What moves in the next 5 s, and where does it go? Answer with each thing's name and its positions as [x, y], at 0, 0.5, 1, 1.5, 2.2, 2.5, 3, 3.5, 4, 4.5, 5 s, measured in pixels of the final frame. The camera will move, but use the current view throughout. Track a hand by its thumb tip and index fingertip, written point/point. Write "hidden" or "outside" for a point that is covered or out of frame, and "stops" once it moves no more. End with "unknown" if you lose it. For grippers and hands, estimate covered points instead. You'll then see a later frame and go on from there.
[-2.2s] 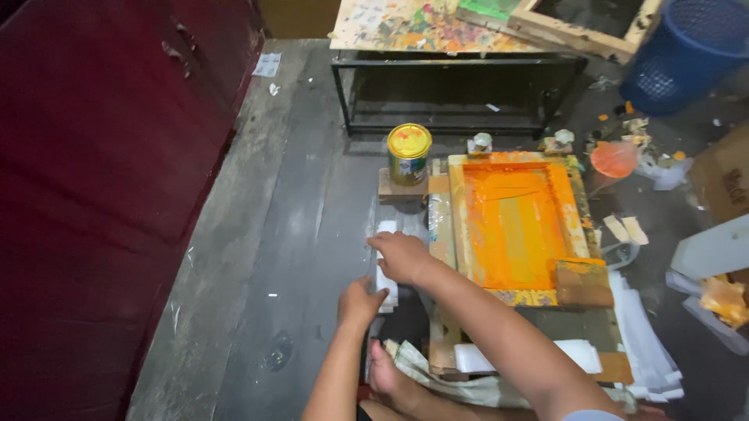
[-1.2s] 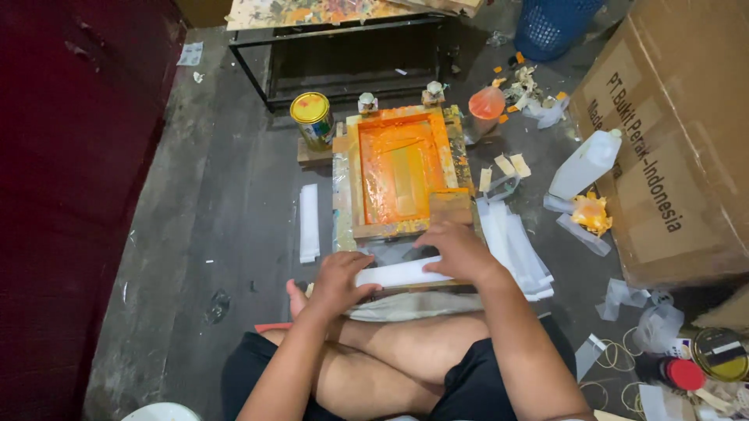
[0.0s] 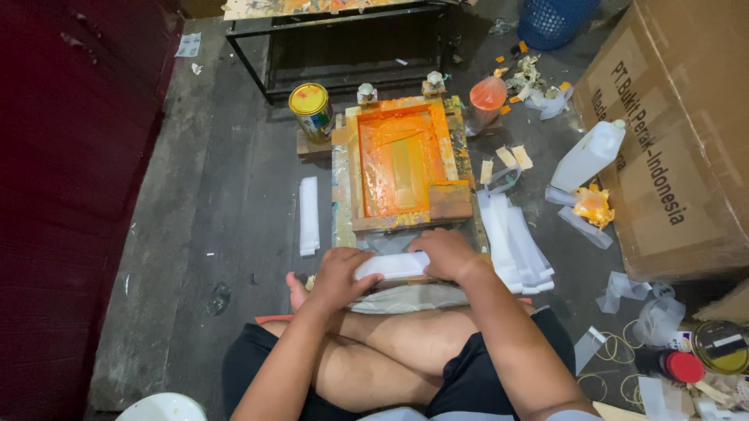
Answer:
translucent white plastic strip: hidden [396, 262] [398, 261] [398, 261] [395, 219] [393, 213] [415, 230] [415, 229] [401, 225] [385, 217] [380, 213]
left hand: [382, 278]/[374, 255] [380, 276]/[375, 253] [381, 277]/[374, 252] [384, 279]/[376, 254] [356, 235]/[353, 222] [352, 231]/[352, 222] [375, 243]/[372, 235] [372, 242]/[368, 240] [358, 234]/[356, 231] [343, 226]/[343, 222] [338, 224]/[338, 219]
right hand: [425, 273]/[412, 254] [426, 268]/[415, 249] [428, 268]/[417, 248] [431, 268]/[418, 249] [431, 212]/[435, 191] [440, 198]/[436, 197] [374, 238]/[377, 242] [378, 232]/[384, 245] [388, 219]/[391, 237] [406, 205]/[406, 226] [422, 196]/[418, 217]

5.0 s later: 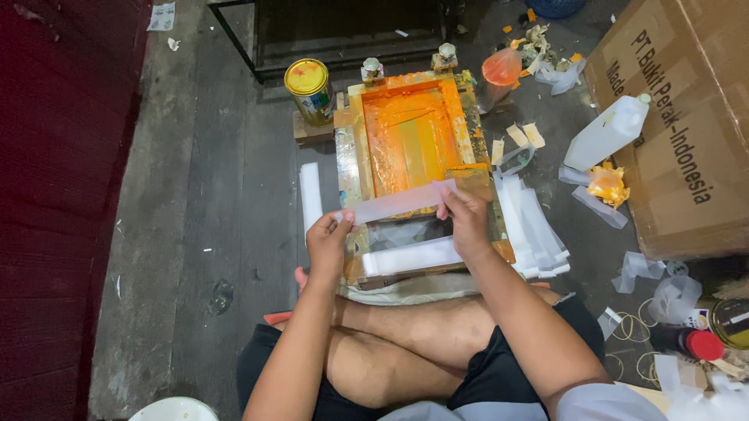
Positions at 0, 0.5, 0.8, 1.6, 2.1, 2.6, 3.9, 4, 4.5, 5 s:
translucent white plastic strip: [396, 203] [394, 202] [399, 199] [402, 199] [421, 201] [440, 211] [399, 212] [399, 212] [375, 229] [369, 243]
left hand: [349, 216]/[348, 211] [350, 215]/[349, 209] [349, 215]/[350, 216] [357, 218]/[351, 205] [368, 221]/[364, 209] [397, 241]/[392, 221] [363, 235]/[366, 220] [360, 234]/[365, 218] [350, 236]/[357, 223] [337, 234]/[342, 226]
right hand: [444, 184]/[440, 207] [447, 187]/[443, 183] [456, 190]/[453, 178] [450, 186]/[453, 177] [438, 196]/[438, 176] [393, 229]/[395, 235] [443, 186]/[439, 190] [443, 186]/[439, 189] [442, 217]/[434, 183] [441, 203]/[443, 189]

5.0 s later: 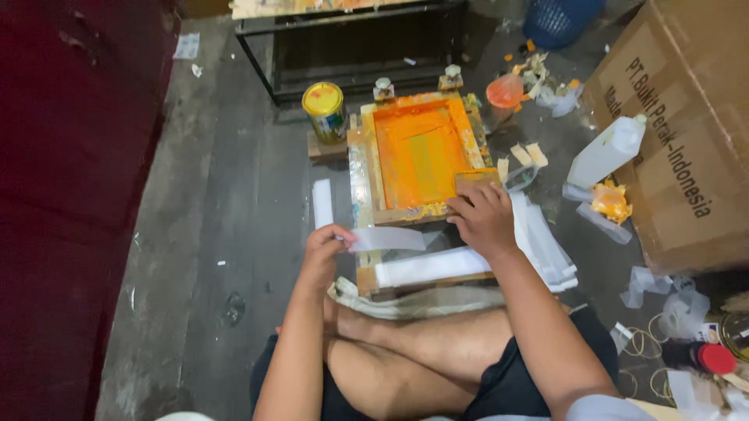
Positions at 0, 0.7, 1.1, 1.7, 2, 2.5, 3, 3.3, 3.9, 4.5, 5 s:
translucent white plastic strip: [387, 239] [411, 176] [435, 172] [452, 183] [452, 183] hidden hidden hidden hidden hidden hidden
wooden screen printing frame with orange ink: [421, 156] [423, 113] [427, 115] [425, 128] [425, 148] [421, 162] stops
wooden squeegee: [476, 182] [476, 182] [476, 182] [476, 182] [476, 182] [477, 188] [461, 191] [420, 146] [420, 176] [416, 150] [415, 177]
left hand: [348, 245]/[353, 237] [392, 233]/[386, 216] [424, 220]/[415, 203] [388, 233]/[371, 209] [392, 225]/[362, 194] [390, 233]/[372, 210] [389, 239]/[373, 214] stops
right hand: [447, 216]/[449, 202] [453, 143]/[450, 124] [454, 145]/[451, 126] [453, 174]/[460, 134] [457, 209]/[456, 162] [452, 230]/[444, 193] [460, 201]/[439, 189] [422, 157]/[406, 152] [432, 191]/[410, 178] [420, 161]/[405, 149] [427, 192]/[403, 176]

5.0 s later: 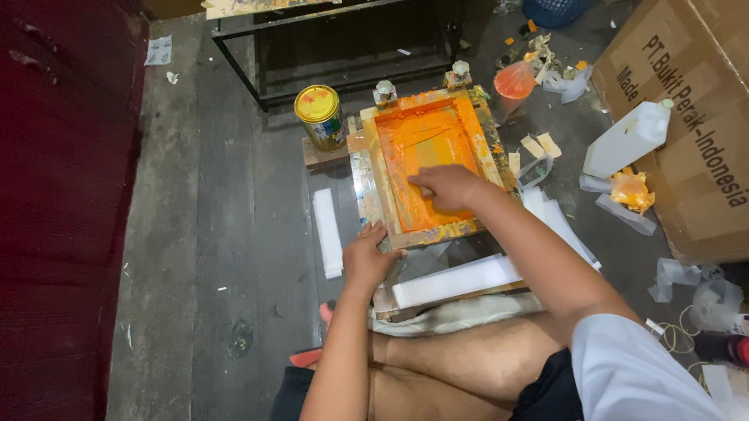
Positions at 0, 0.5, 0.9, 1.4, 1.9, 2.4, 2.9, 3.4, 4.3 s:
wooden squeegee: [434, 189] [432, 170] [427, 163] [445, 212] [427, 163] [439, 207] [430, 156] [435, 199] [425, 165]
right hand: [442, 199]/[413, 182] [431, 179]/[423, 175] [427, 178]/[407, 154] [443, 217]/[439, 218] [415, 165]/[406, 147] [435, 212]/[436, 209] [421, 165]/[417, 152] [439, 207]/[410, 189] [412, 176]/[407, 161]

